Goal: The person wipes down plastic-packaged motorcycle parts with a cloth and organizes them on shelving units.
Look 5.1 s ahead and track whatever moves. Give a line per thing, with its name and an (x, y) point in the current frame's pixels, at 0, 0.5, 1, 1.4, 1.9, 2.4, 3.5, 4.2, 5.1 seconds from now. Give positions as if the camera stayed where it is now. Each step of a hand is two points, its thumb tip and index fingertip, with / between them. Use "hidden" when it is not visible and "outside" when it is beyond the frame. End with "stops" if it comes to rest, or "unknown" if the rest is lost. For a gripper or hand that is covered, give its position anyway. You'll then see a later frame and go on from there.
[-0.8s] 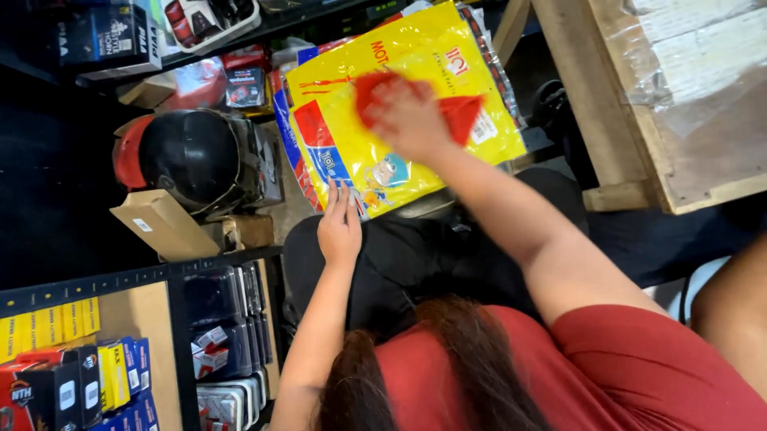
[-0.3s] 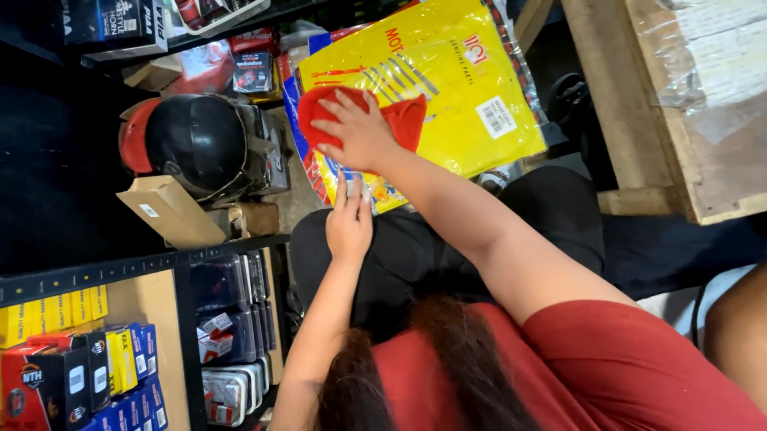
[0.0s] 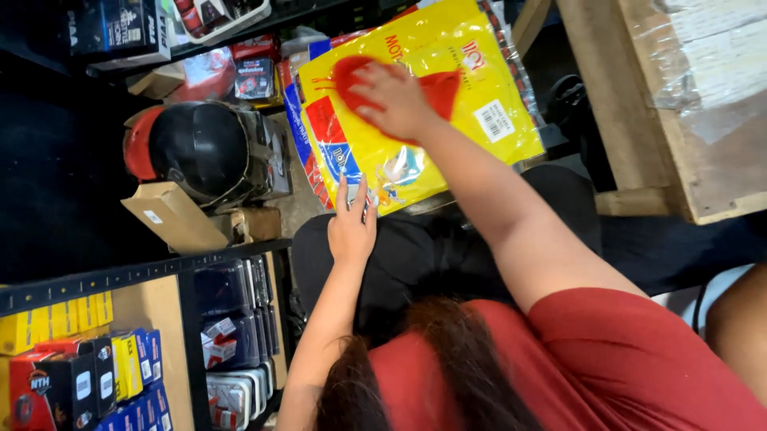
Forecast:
red cloth: (391, 93) (465, 95) (465, 70) (443, 63) (362, 94) (487, 85) (414, 178) (484, 103) (446, 76)
yellow plastic packet with gray stripes: (419, 113) (414, 117) (411, 110) (409, 106) (428, 109) (424, 106) (435, 108) (417, 87) (417, 105)
left hand: (374, 205)/(365, 179) (370, 200)/(361, 178) (367, 202)/(363, 177) (367, 199)/(363, 177) (378, 200)/(372, 177) (386, 203)/(380, 180) (367, 200)/(365, 195) (388, 187)/(380, 159) (402, 197)/(395, 171)
right hand: (364, 113)/(356, 89) (426, 107)/(438, 76) (418, 87)/(432, 51) (400, 82)/(407, 51) (326, 109)/(327, 85) (439, 105)/(453, 70) (397, 218)/(377, 185) (494, 131)/(458, 122) (401, 105)/(405, 65)

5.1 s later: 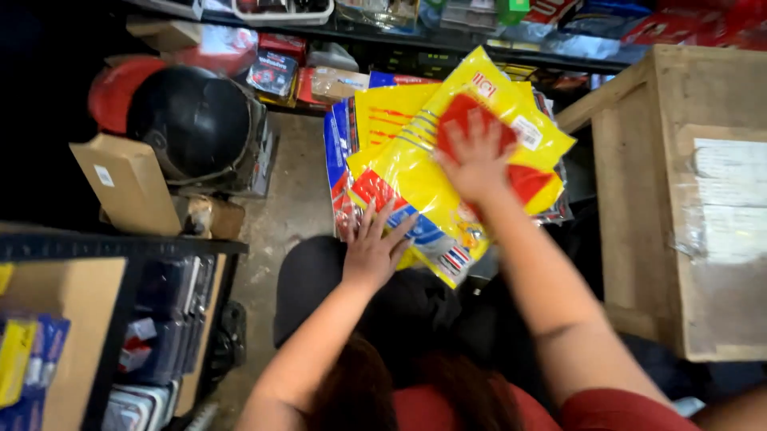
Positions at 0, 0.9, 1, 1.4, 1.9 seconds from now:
red cloth: (487, 150) (517, 170) (522, 164) (517, 142) (508, 130)
left hand: (409, 242)/(413, 216) (423, 248)/(427, 220) (423, 249)/(428, 221) (416, 256)/(419, 230) (401, 266)/(405, 239)
right hand: (437, 156)/(453, 122) (480, 154)/(513, 129) (483, 148)/(515, 123) (479, 134)/(508, 108) (469, 124)/(486, 98)

